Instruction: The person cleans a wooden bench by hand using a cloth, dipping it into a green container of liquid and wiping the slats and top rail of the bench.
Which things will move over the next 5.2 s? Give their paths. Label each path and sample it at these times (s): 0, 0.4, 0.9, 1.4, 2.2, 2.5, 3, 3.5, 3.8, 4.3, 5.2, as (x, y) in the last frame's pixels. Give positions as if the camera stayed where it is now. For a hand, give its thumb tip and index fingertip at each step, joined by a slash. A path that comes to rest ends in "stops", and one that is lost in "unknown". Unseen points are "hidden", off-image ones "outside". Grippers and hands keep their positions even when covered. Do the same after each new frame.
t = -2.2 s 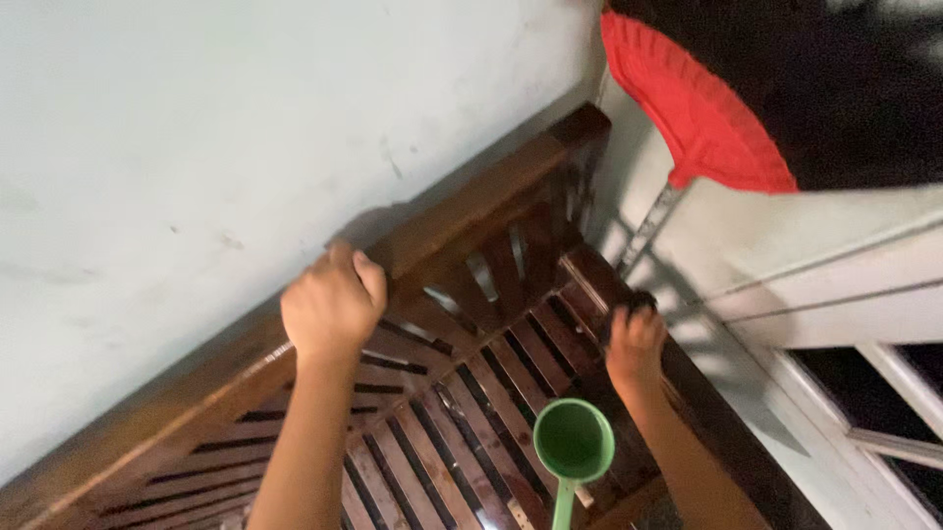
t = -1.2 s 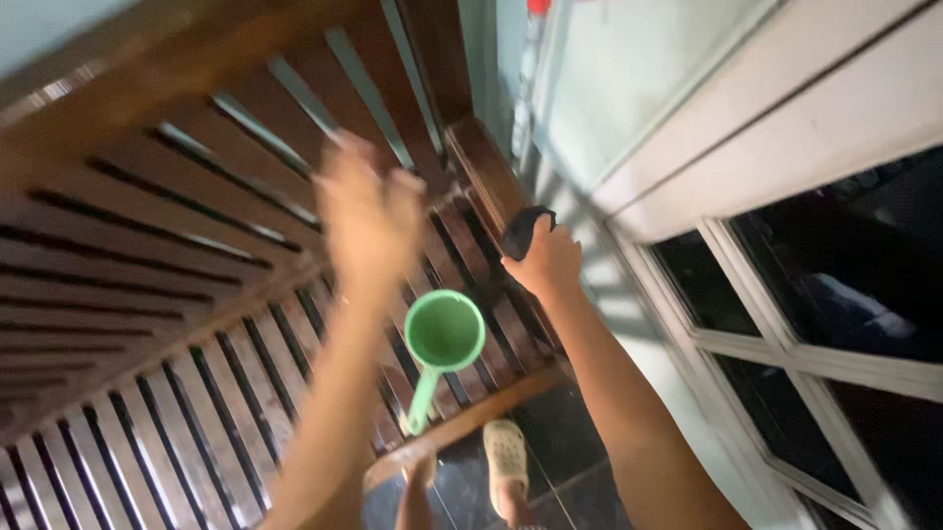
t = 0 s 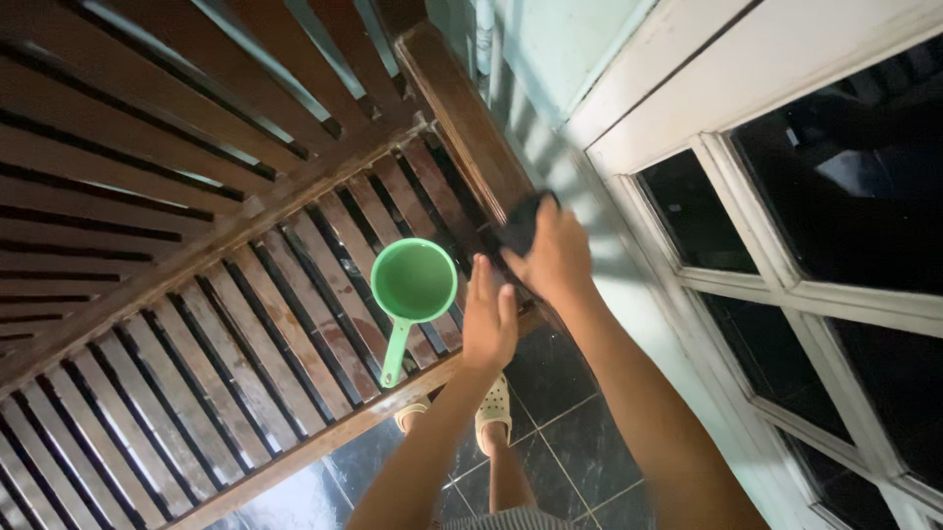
green plastic water dipper: (413, 284) (413, 284) (413, 279) (401, 261) (360, 254) stops
black cleaning cloth: (525, 221) (608, 339) (521, 209) (474, 188) (460, 141) (478, 230) (387, 175) (409, 186) (445, 291) (464, 280) (473, 244)
left hand: (507, 287)/(481, 259) (556, 332)/(529, 298) (425, 315)/(354, 295) (412, 310)/(395, 314) (375, 301)/(365, 307) (388, 303)/(349, 299) (432, 317)/(411, 305) (435, 311)/(403, 290) (426, 312)/(401, 288) stops
right hand: (507, 256)/(548, 202) (573, 370)/(621, 324) (508, 245)/(535, 183) (485, 215)/(469, 181) (448, 171)/(450, 139) (475, 245)/(468, 235) (394, 196)/(378, 184) (412, 217)/(411, 219) (451, 317)/(442, 309) (467, 313)/(453, 293) (465, 279)/(464, 252)

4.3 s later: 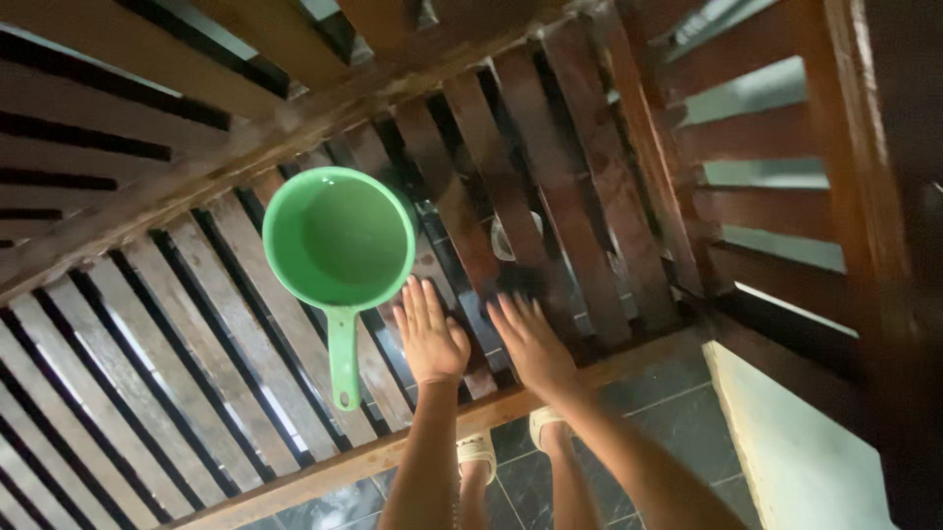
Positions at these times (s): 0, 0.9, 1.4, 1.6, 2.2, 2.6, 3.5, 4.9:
black cleaning cloth: (514, 289) (537, 237) (640, 355) (610, 285) (529, 179) (533, 188) (540, 50) (608, 336)
left hand: (452, 322)/(424, 283) (450, 317)/(423, 276) (445, 321)/(418, 284) (487, 307)/(464, 271) (511, 276)/(484, 243) (511, 272)/(483, 240) (505, 283)/(477, 249) (505, 274)/(476, 243)
right hand: (511, 337)/(496, 306) (516, 286)/(520, 247) (615, 361)/(640, 369) (577, 312)/(602, 277) (512, 215)/(507, 179) (518, 217)/(520, 195) (518, 79)/(524, 38) (607, 362)/(589, 336)

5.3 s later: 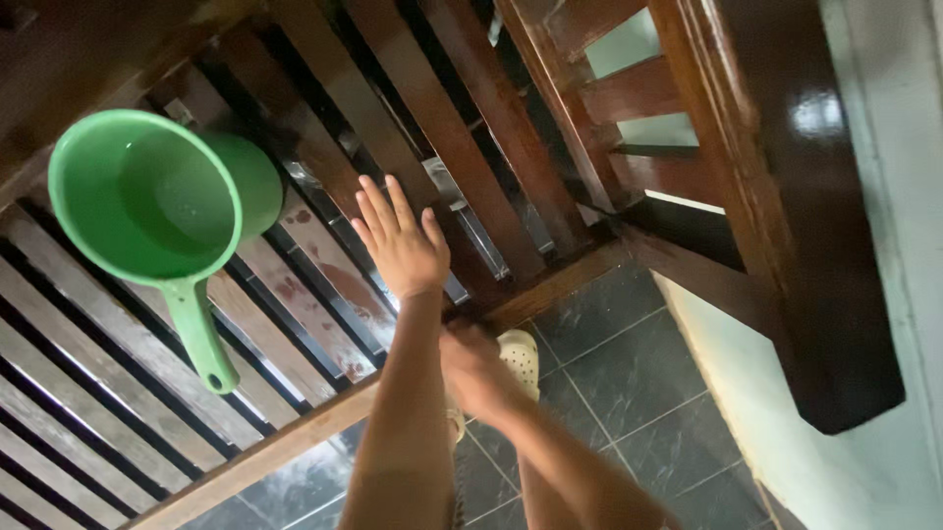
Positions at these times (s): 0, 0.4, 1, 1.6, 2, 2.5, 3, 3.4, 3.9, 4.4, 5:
green plastic water dipper: (156, 202) (156, 202) (156, 202) (199, 137) (235, 137) (396, 116) (389, 111) (409, 126) stops
black cleaning cloth: (460, 318) (573, 264) (384, 195) (387, 188) (411, 296) (321, 216) (279, 132) (262, 139) (162, 48) (90, 44) (162, 91)
left hand: (426, 210)/(386, 177) (379, 313)/(344, 282) (384, 316)/(346, 297) (337, 236)/(328, 236) (347, 243)/(335, 255) (458, 230)/(436, 235) (417, 240)/(392, 208) (207, 215)/(151, 203) (204, 213)/(139, 204) (205, 215)/(143, 206) (197, 223)/(146, 206)
right hand: (458, 369)/(445, 343) (546, 302)/(537, 271) (379, 229)/(371, 187) (387, 223)/(365, 195) (412, 319)/(401, 306) (320, 257)/(303, 223) (287, 167)/(257, 128) (272, 181)/(237, 132) (197, 85)/(138, 36) (83, 58)/(30, 30) (188, 141)/(140, 105)

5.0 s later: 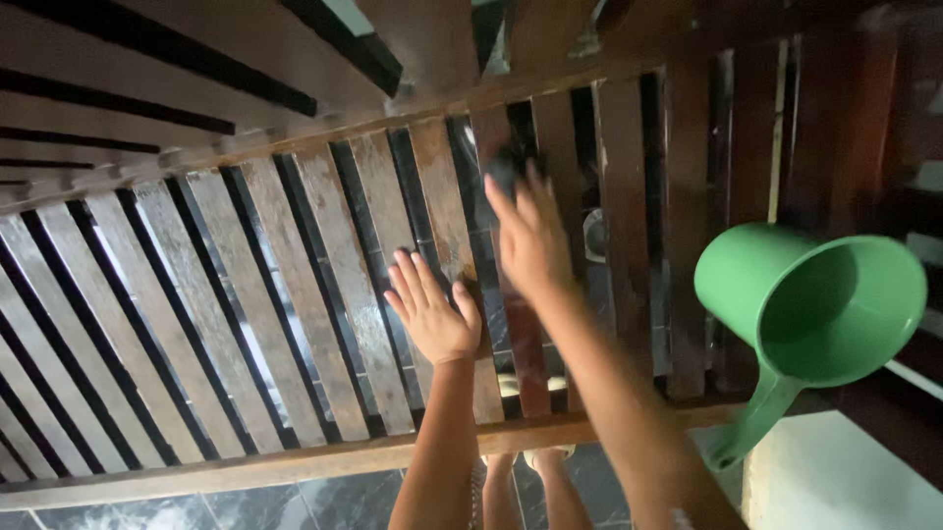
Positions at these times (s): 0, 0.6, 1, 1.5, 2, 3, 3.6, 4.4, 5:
black cleaning cloth: (511, 172) (504, 207) (532, 357) (507, 297) (529, 381) (483, 306) (457, 204) (501, 353) (456, 291)
left hand: (458, 283)/(414, 255) (458, 288)/(418, 257) (452, 302)/(413, 267) (451, 304)/(411, 270) (450, 305)/(412, 275) (439, 320)/(418, 285) (436, 318)/(412, 284) (424, 317)/(396, 283) (418, 310)/(397, 278)
right hand: (506, 217)/(489, 179) (479, 243)/(475, 220) (515, 390)/(506, 362) (501, 324)/(483, 283) (519, 408)/(507, 373) (473, 335)/(465, 299) (444, 243)/(429, 199) (498, 391)/(476, 359) (453, 324)/(437, 292)

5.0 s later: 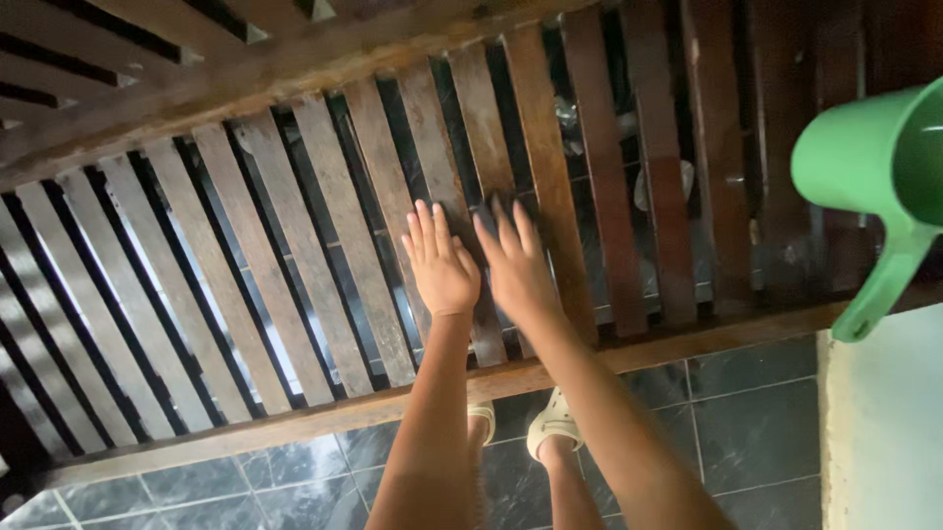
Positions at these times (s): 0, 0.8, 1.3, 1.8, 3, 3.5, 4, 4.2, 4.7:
black cleaning cloth: (498, 218) (619, 335) hidden hidden hidden hidden hidden hidden hidden
left hand: (454, 240)/(434, 205) (443, 264)/(417, 230) unknown
right hand: (494, 254)/(478, 218) (600, 360)/(612, 351) unknown

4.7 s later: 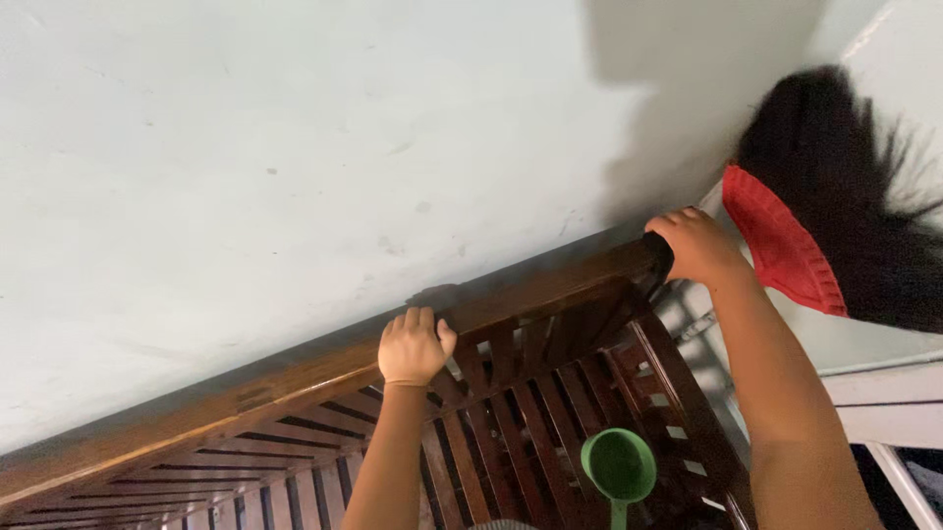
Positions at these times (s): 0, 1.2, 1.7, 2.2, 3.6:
black cleaning cloth: (656, 256) (381, 311) (231, 362) (232, 363) (415, 334)
left hand: (439, 320)/(427, 323) (205, 387)/(209, 388) (202, 384)/(203, 384) (213, 383)/(212, 383) (218, 385)/(217, 386)
right hand: (649, 278)/(642, 232) (380, 392)/(369, 331) (238, 426)/(226, 379) (229, 420)/(227, 372) (409, 375)/(402, 315)

